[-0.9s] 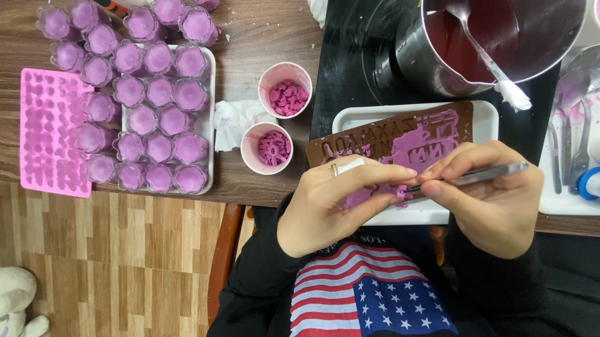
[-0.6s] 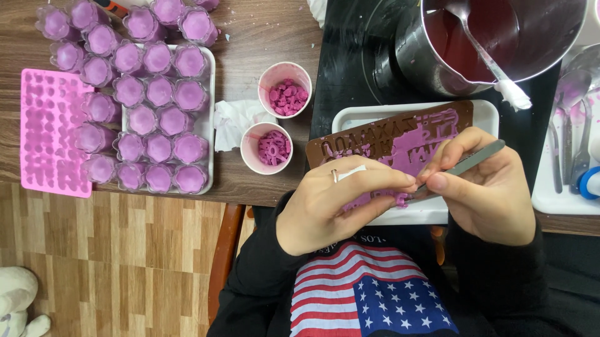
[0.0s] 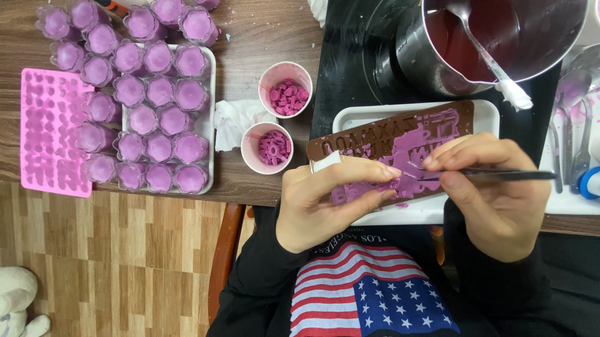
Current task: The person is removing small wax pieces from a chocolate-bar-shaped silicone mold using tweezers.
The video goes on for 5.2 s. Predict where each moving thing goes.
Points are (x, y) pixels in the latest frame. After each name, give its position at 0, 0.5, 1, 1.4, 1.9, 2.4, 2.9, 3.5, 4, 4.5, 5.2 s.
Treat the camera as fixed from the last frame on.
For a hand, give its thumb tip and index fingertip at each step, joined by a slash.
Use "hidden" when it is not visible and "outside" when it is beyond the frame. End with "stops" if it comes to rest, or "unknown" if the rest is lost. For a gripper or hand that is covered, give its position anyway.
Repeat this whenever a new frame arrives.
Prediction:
metal tweezers: (480, 174) (463, 186) (462, 185) (460, 184) (462, 175) (456, 176) (448, 182) (455, 179) (478, 170) (471, 171) (468, 172)
small purple wax piece: (394, 183) (402, 189) (404, 188) (403, 188) (408, 173) (411, 176) (400, 190) (399, 178) (391, 177) (386, 175) (392, 182)
left hand: (388, 195)/(383, 170) (399, 199)/(400, 175) (397, 197)/(397, 171) (401, 196)/(402, 173) (398, 188)/(396, 159) (407, 200)/(410, 165) (398, 203)/(401, 176) (397, 192)/(402, 165) (393, 195)/(392, 161) (388, 190)/(383, 158) (394, 193)/(395, 164)
right hand: (444, 177)/(455, 164) (407, 201)/(403, 176) (417, 178)/(406, 175) (411, 194)/(404, 186) (421, 177)/(411, 168) (422, 176)/(413, 169) (409, 189)/(403, 181) (406, 183)/(401, 175) (500, 163)/(446, 160) (474, 164)/(453, 162) (470, 164)/(450, 163)

